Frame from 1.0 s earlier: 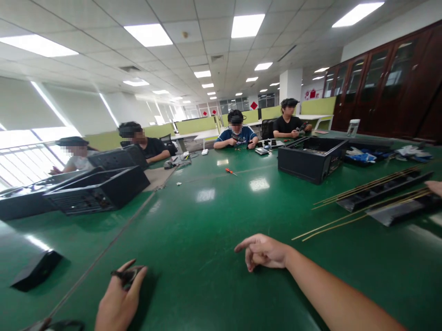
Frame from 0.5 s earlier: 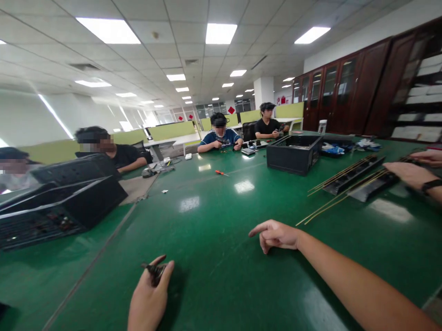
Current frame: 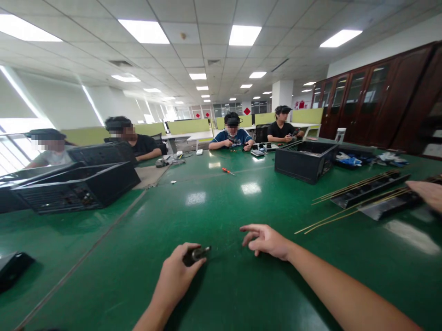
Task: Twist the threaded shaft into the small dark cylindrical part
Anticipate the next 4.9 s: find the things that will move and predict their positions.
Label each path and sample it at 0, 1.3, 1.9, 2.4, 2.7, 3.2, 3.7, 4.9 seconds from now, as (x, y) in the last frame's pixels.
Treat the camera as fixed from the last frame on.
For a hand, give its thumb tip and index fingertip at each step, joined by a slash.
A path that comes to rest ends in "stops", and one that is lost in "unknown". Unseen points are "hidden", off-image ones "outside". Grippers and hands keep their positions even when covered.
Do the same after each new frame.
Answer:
small dark cylindrical part: (193, 257) (229, 254) stops
dark threaded shaft: (205, 251) (247, 248) stops
left hand: (205, 256)/(201, 249) (239, 259)/(238, 250) (238, 259)/(237, 250) (237, 259)/(237, 249) stops
right hand: (248, 249)/(239, 230) (242, 256)/(238, 254) (243, 256)/(238, 253) (243, 256)/(239, 254) (243, 255)/(240, 254) (244, 254)/(240, 253) (245, 253)/(241, 253) (247, 250)/(243, 250)

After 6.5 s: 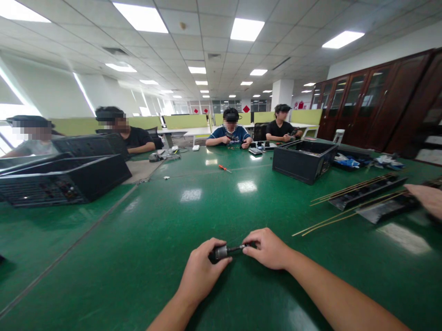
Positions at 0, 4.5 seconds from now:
small dark cylindrical part: (218, 254) (151, 302)
dark threaded shaft: (241, 247) (155, 282)
left hand: (227, 259)/(226, 248) (182, 292)/(180, 278)
right hand: (244, 251)/(240, 249) (245, 288)/(229, 253)

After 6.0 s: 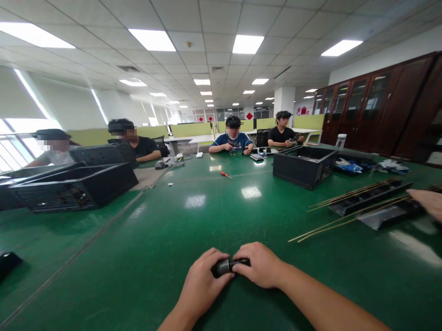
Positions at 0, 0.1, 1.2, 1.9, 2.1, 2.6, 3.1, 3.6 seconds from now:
right hand: (233, 269)/(232, 268) (233, 269)/(232, 268) (234, 270)/(232, 266) (237, 268)/(234, 264) (238, 268)/(235, 264) (239, 266)/(236, 264) (240, 265)/(237, 262) (241, 263)/(238, 261)

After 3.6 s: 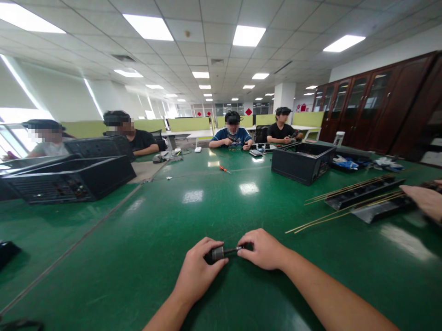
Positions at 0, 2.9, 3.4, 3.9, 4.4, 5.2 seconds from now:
small dark cylindrical part: (215, 255) hidden hidden hidden (217, 260) (220, 265)
right hand: (239, 253)/(235, 251) (242, 288)/(231, 278) (239, 285)/(230, 277) (239, 279)/(226, 252) (231, 263)/(233, 260) (232, 266)/(228, 263)

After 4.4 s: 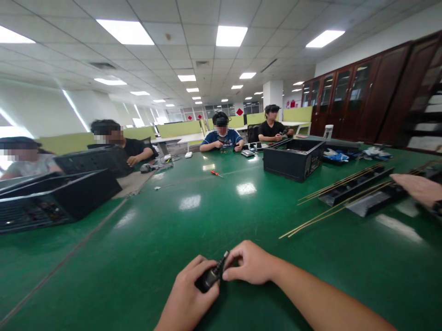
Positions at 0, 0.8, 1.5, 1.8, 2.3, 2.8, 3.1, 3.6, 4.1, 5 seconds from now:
small dark cylindrical part: (207, 280) (211, 285) (212, 287) (214, 287) (213, 288) (209, 287) (208, 287) (207, 287) stops
dark threaded shaft: (222, 263) (232, 272) (233, 276) (235, 276) (234, 279) (230, 277) stops
left hand: (214, 281)/(221, 273) (220, 291)/(226, 276) (221, 295)/(227, 279) (221, 296)/(228, 280) (220, 296)/(227, 277) (216, 293)/(223, 275) (214, 293)/(222, 276) (213, 293)/(221, 276) (213, 292)/(220, 274) (213, 289)/(220, 273)
right hand: (223, 281)/(225, 277) (224, 285)/(220, 281) (227, 291)/(224, 286) (228, 291)/(225, 287) (231, 289)/(229, 288) (230, 286)/(228, 285) (231, 285)/(228, 284) (231, 284)/(229, 283) (232, 283)/(231, 283) (232, 281)/(230, 280)

